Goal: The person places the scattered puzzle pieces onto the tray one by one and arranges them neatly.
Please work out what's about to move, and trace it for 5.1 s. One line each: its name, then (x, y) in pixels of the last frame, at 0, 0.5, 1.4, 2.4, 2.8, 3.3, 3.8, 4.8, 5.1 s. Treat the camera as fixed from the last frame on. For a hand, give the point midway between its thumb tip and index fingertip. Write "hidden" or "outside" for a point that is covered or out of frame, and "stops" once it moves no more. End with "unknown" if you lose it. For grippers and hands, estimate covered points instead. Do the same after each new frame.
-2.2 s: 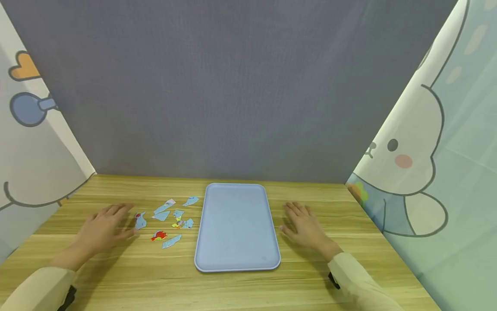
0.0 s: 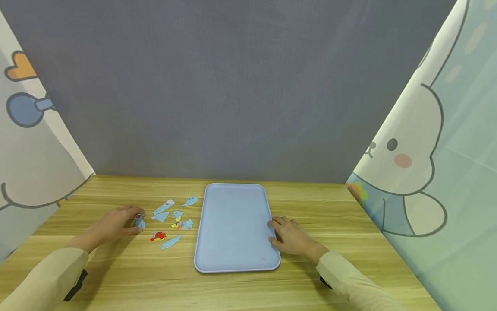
light blue puzzle piece with red spot: (140, 222) (140, 221) (162, 219) (189, 218) (197, 212) (206, 207) (211, 202) (215, 198) (216, 198)
left hand: (136, 227) (137, 226) (159, 223) (186, 219) (195, 214) (205, 208) (210, 203) (214, 201) (216, 200)

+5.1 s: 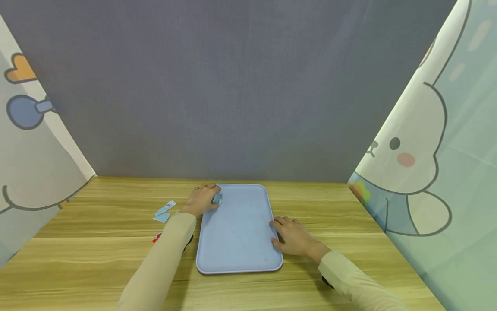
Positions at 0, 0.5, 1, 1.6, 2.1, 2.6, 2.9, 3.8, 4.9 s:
left hand: (217, 200) (218, 200) (215, 201) (212, 206) (205, 213) (197, 219) (191, 226) (190, 231) (190, 231)

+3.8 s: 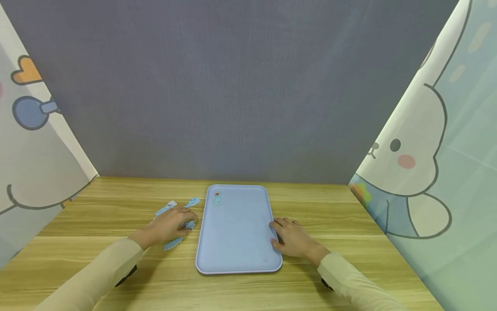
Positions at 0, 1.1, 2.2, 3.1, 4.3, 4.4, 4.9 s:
small light blue puzzle piece: (190, 225) (190, 224) (195, 214) (208, 207) (227, 198) (229, 196) (234, 193)
left hand: (190, 231) (190, 231) (194, 219) (207, 212) (229, 202) (231, 201) (236, 197)

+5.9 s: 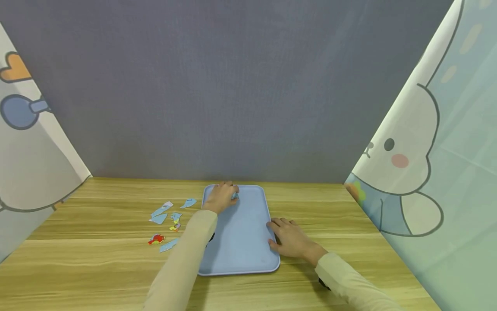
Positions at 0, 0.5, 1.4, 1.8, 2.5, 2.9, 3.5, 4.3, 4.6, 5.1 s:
left hand: (236, 199) (237, 200) (235, 199) (235, 196) (221, 195) (207, 197) (194, 203) (189, 206) stops

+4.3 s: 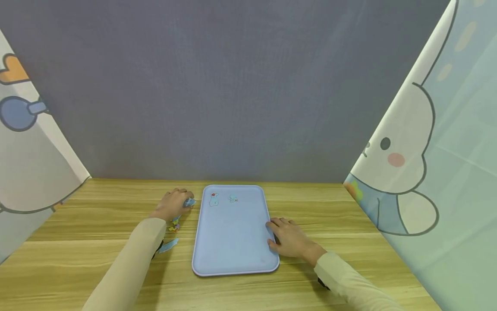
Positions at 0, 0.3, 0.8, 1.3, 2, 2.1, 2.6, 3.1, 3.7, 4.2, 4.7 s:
tapered light blue puzzle piece: (189, 202) (190, 202) (190, 202) (190, 202) (194, 200) (196, 200) (205, 199) (214, 202) (228, 203) (237, 202) (241, 200)
left hand: (188, 207) (188, 207) (187, 206) (188, 206) (194, 204) (195, 204) (204, 203) (213, 206) (228, 208) (237, 208) (242, 205)

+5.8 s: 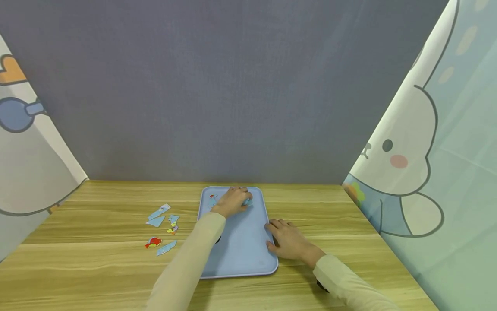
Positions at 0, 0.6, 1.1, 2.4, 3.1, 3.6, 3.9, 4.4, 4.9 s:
left hand: (248, 207) (251, 205) (252, 204) (250, 200) (237, 204) (227, 210) (220, 215) (206, 223) (194, 227)

